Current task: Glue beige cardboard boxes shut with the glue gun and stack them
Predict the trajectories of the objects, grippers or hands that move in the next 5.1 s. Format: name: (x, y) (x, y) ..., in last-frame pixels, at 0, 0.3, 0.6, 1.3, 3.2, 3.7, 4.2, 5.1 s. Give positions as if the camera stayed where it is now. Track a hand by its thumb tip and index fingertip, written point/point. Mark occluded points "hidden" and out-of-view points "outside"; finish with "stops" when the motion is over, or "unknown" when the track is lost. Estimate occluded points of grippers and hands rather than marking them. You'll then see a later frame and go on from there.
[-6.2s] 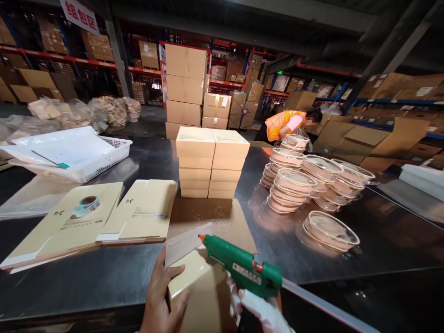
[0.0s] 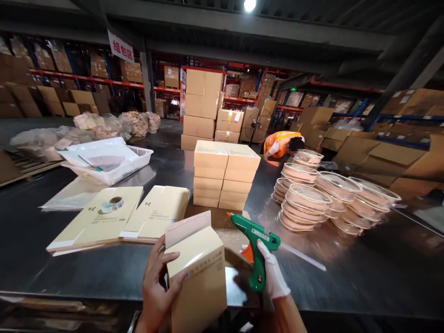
beige cardboard box: (197, 276) (201, 273) (202, 267) (196, 258) (213, 150) stops
beige cardboard box: (157, 212) (157, 212) (157, 212) (157, 212) (148, 238) (194, 326) (206, 317) (209, 308)
left hand: (178, 266)/(176, 258) (183, 268)/(182, 256) (185, 271)/(174, 258) (188, 285)/(190, 274) (143, 213)/(144, 201) outside/(192, 288) outside/(172, 269) (191, 282)/(196, 284)

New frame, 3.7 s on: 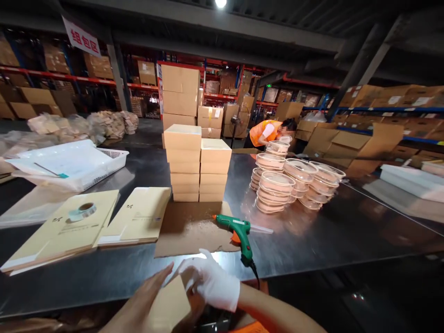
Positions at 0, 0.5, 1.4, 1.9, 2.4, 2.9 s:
green hot glue gun: (237, 230) (237, 230) (237, 230) (238, 224) (236, 238) (235, 256)
beige cardboard box: (170, 305) (178, 295) (188, 292) (185, 284) (194, 272) (189, 285)
left hand: (170, 328)/(169, 274) (139, 320)/(147, 260) (168, 270)/(176, 272) (169, 282)/(170, 267) (179, 281)/(181, 261) (174, 275)/(173, 265)

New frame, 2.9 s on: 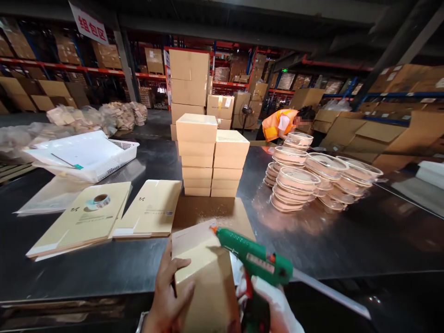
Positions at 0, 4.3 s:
beige cardboard box: (203, 282) (174, 232)
oval plastic-lidded tray: (298, 179) (241, 212)
left hand: (189, 275)/(188, 264) (155, 255)/(151, 242)
right hand: (249, 268)/(242, 277) (261, 227)/(262, 232)

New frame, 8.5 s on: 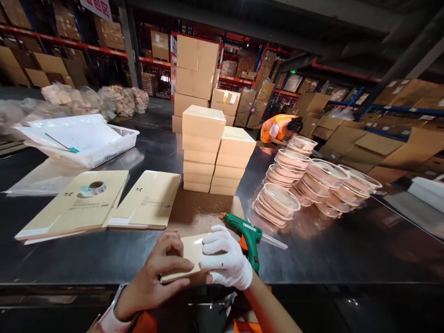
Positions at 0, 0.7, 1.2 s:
right hand: (204, 287)/(200, 268) (215, 315)/(198, 271) (210, 275)/(201, 242)

